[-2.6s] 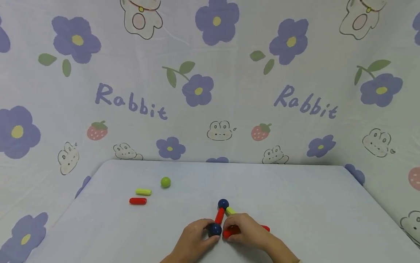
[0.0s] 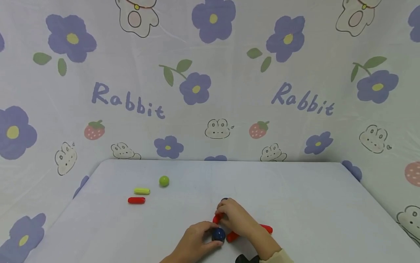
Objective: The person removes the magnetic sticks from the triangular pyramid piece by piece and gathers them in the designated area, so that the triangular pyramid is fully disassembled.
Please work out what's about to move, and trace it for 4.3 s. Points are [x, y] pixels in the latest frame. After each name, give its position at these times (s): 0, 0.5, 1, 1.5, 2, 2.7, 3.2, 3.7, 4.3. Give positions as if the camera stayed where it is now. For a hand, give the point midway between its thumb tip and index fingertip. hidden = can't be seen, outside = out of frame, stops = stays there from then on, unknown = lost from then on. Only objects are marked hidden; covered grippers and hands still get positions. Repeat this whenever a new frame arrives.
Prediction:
dark blue magnetic ball: [219, 235] [218, 234] [214, 226] [192, 203] [182, 185] stops
dark blue magnetic ball: [225, 201] [226, 203] [225, 206] [226, 213] [226, 214] stops
dark blue magnetic ball: hidden hidden [247, 227] [248, 236] [249, 239] [249, 239] [249, 239] [249, 239] hidden
red magnetic stick: [218, 217] [219, 215] [219, 215] [218, 224] [218, 226] [218, 226] [218, 227] [218, 228] [212, 227]
red magnetic stick: [234, 235] [234, 235] [234, 235] [236, 245] [238, 248] [238, 248] [238, 248] [238, 248] [242, 250]
red magnetic stick: [266, 229] hidden hidden hidden hidden hidden hidden hidden [274, 235]
yellow-green magnetic stick: hidden [235, 214] [229, 210] [230, 214] [231, 218] [231, 219] [231, 219] [230, 220] hidden
left hand: [224, 225] [224, 225] [220, 217] [200, 196] [189, 178] [189, 175] [191, 185] [220, 217] [217, 218]
right hand: [221, 210] [233, 207] [222, 202] [223, 209] [223, 211] [224, 211] [224, 212] [222, 211] [226, 212]

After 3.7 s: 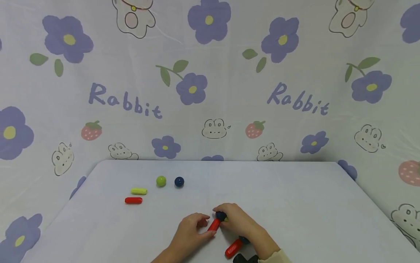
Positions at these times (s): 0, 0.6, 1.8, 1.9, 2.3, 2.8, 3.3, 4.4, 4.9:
dark blue magnetic ball: [220, 216] [221, 216] [222, 229] [222, 229] [221, 228] [218, 229] [224, 228] stops
red magnetic stick: [214, 226] [209, 226] [207, 228] [206, 228] [206, 226] [204, 227] [187, 221] [136, 214] [131, 211]
red magnetic stick: [234, 248] [238, 249] [251, 250] [251, 250] [250, 249] [249, 249] [255, 249] stops
red magnetic stick: hidden [270, 233] [269, 228] [268, 228] [267, 227] [264, 226] [272, 226] stops
yellow-green magnetic stick: [226, 219] hidden hidden hidden hidden [227, 228] hidden hidden hidden
left hand: [216, 216] [214, 217] [211, 218] [211, 218] [209, 216] [207, 216] [192, 211] [146, 209] [141, 206]
right hand: [219, 210] [222, 211] [220, 222] [220, 222] [219, 221] [218, 223] [223, 221] stops

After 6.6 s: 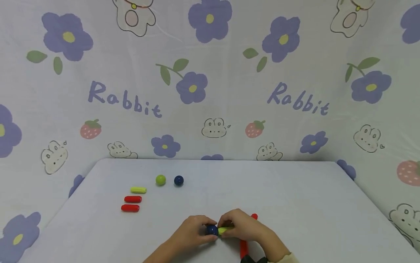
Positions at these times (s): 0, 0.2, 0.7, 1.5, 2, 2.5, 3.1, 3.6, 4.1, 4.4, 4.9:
dark blue magnetic ball: [212, 230] [211, 231] [210, 229] [195, 219] [195, 219] [195, 219] [197, 195] [200, 182] [201, 180] [201, 180] [204, 179]
red magnetic stick: [244, 249] [244, 249] [242, 248] [249, 243] [247, 241] [241, 237] [234, 229] [234, 229] [235, 229] [235, 229] [231, 229]
yellow-green magnetic stick: [224, 230] [224, 231] [224, 229] [231, 224] [231, 225] [232, 219] [231, 210] stops
left hand: [221, 222] [220, 222] [218, 221] [204, 211] [204, 210] [204, 210] [205, 188] [207, 175] [206, 174] [205, 175] [207, 195]
right hand: [222, 224] [222, 223] [223, 222] [229, 217] [239, 213] [246, 214] [244, 210] [245, 211] [246, 212] [245, 211] [242, 212]

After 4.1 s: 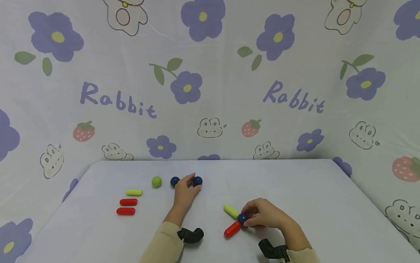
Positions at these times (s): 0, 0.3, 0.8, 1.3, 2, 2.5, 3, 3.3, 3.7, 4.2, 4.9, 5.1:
dark blue magnetic ball: [243, 218] [243, 219] [239, 219] [232, 221] [229, 223] [226, 227] [227, 226] [232, 224] stops
red magnetic stick: [232, 229] [232, 230] [228, 230] [220, 229] [214, 228] [211, 229] [212, 227] [204, 224] [202, 224] [186, 224] [127, 224] [122, 222]
red magnetic stick: hidden hidden hidden [249, 229] [238, 218] [234, 221] [236, 221] [239, 220] hidden hidden hidden hidden
yellow-green magnetic stick: [231, 211] [231, 211] [229, 211] [222, 212] [217, 215] [214, 218] [215, 218] [220, 217] stops
left hand: [203, 174] [201, 176] [204, 196] [220, 220] [218, 219] [217, 219] [216, 218] [211, 216] [207, 215] [193, 216] [139, 217] [134, 215]
right hand: [243, 212] [242, 212] [239, 212] [232, 213] [228, 217] [224, 218] [226, 217] [230, 217] stops

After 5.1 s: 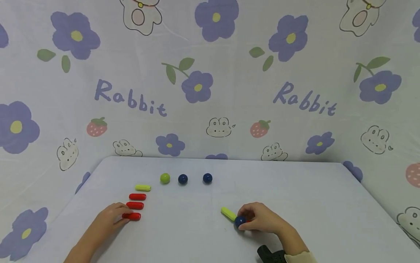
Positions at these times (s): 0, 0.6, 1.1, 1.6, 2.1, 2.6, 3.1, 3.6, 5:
dark blue magnetic ball: [240, 221] [240, 223] [235, 225] [232, 228] [231, 226] [231, 226] [231, 227] [236, 227] [236, 227]
yellow-green magnetic stick: [228, 213] [229, 214] [223, 219] [218, 222] [217, 221] [217, 221] [217, 224] [209, 220] [145, 232]
left hand: [143, 210] [145, 207] [193, 206] [219, 212] [219, 213] [219, 213] [218, 216] [214, 213] [154, 225]
right hand: [238, 214] [239, 214] [234, 217] [231, 220] [230, 218] [230, 217] [231, 218] [236, 219] [235, 218]

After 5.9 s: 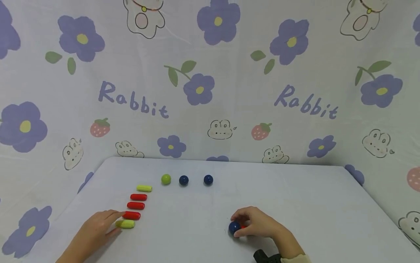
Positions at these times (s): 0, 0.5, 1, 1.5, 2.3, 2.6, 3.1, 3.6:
dark blue magnetic ball: [234, 228] [233, 230] [223, 229] [217, 228] [216, 211] [222, 196] [227, 185] [228, 183]
red magnetic stick: [244, 225] [246, 231] [236, 231] [230, 231] [232, 235] [238, 239] [243, 239] [242, 239]
left hand: [137, 215] [175, 209] [223, 217] [226, 220] [222, 202] [228, 189] [232, 178] [232, 176]
right hand: [234, 219] [245, 223] [237, 224] [232, 224] [232, 226] [239, 229] [245, 230] [245, 230]

